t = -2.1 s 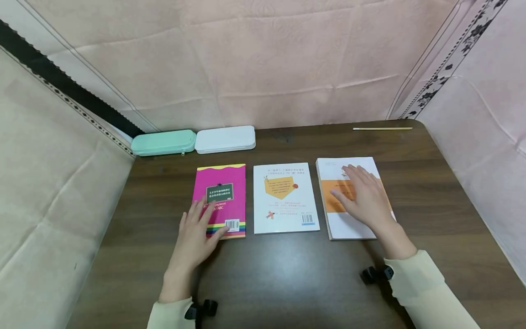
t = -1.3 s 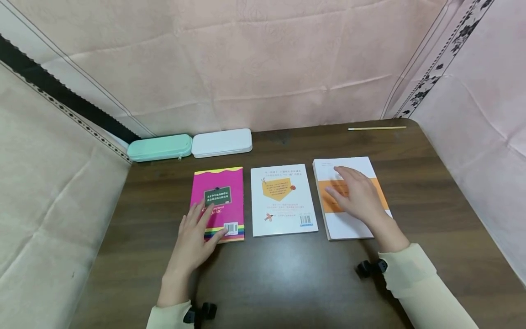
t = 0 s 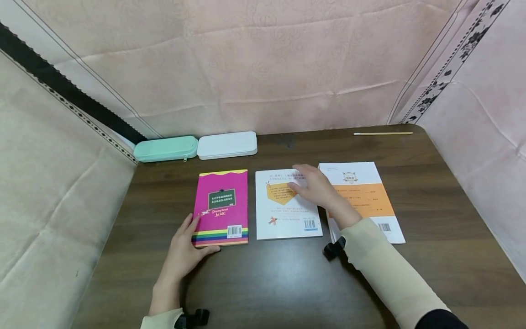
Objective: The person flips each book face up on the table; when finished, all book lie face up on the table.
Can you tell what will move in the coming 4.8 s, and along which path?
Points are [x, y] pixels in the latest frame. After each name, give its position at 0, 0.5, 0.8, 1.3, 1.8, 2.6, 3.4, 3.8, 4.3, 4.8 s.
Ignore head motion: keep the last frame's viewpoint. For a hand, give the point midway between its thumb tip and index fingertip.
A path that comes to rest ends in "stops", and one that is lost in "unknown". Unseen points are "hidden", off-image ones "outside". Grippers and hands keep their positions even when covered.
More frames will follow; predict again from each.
pink ABC book: [222, 207] [222, 207] [222, 207] [222, 207] [222, 207] [224, 206] [221, 198] [223, 193] [221, 194] [230, 208]
left hand: [207, 230] [205, 231] [205, 231] [206, 232] [205, 233] [201, 235] [194, 233] [192, 232] [192, 229] [181, 221]
right hand: [289, 176] [272, 177] [266, 176] [253, 177] [244, 177] [248, 174] [243, 157] [248, 151] [248, 150] [245, 162]

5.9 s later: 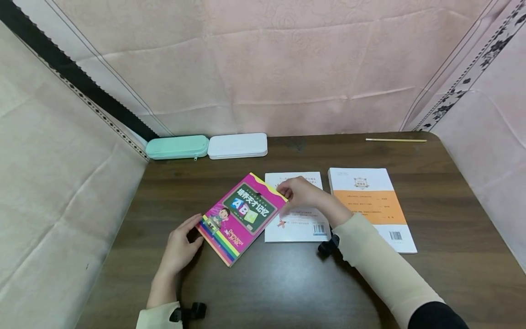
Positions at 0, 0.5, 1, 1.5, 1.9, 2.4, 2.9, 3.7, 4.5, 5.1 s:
pink ABC book: [243, 218] [238, 215] [232, 210] [231, 204] stops
left hand: [201, 226] [205, 234] [208, 234] [211, 228] [220, 223] [244, 219] [275, 225] [276, 228] [272, 231] [267, 227]
right hand: [275, 202] [269, 193] [259, 181] [258, 176] [279, 174] [302, 183] [307, 191] [316, 175] [323, 176] [323, 170]

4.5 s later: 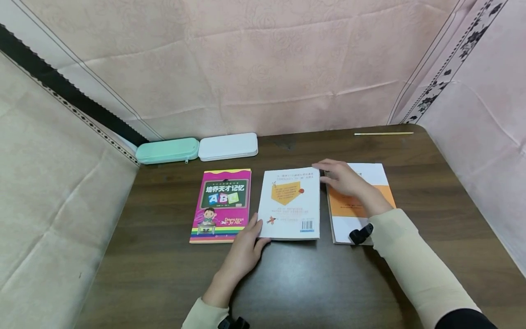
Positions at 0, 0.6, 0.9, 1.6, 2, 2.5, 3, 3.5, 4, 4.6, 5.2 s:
white book with cartoon cat cover: [290, 202] [291, 198] [289, 196] [287, 187] [284, 185] [281, 186] [281, 195] [276, 204] [279, 206] [285, 206] [286, 205]
left hand: [265, 229] [259, 225] [255, 222] [254, 218] [253, 220] [257, 220] [255, 217] [240, 206] [243, 212] [257, 215] [267, 217]
right hand: [313, 172] [313, 167] [314, 165] [314, 155] [313, 151] [308, 148] [296, 152] [283, 160] [298, 178] [308, 192] [308, 187]

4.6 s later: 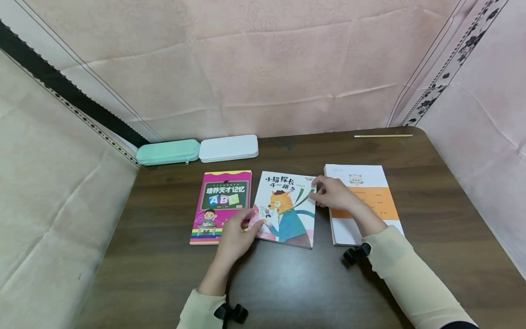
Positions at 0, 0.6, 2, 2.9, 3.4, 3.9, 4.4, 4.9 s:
left hand: [257, 216] [267, 219] [297, 216] [319, 227] [335, 233] stops
right hand: [308, 193] [308, 189] [340, 173] [370, 171] [374, 172] [374, 170] [382, 172] [383, 177]

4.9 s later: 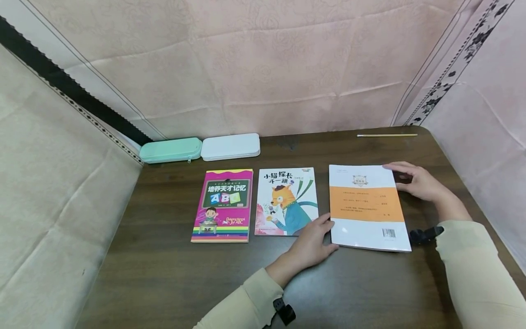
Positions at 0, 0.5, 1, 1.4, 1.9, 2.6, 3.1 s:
white and orange book: [367, 205] [367, 198] [369, 182] [362, 181] [351, 196] [345, 206] [344, 206]
left hand: [335, 234] [335, 231] [334, 218] [326, 214] [313, 207] [300, 197] [306, 198]
right hand: [386, 177] [390, 170] [396, 150] [393, 142] [366, 151] [355, 172] [382, 190]

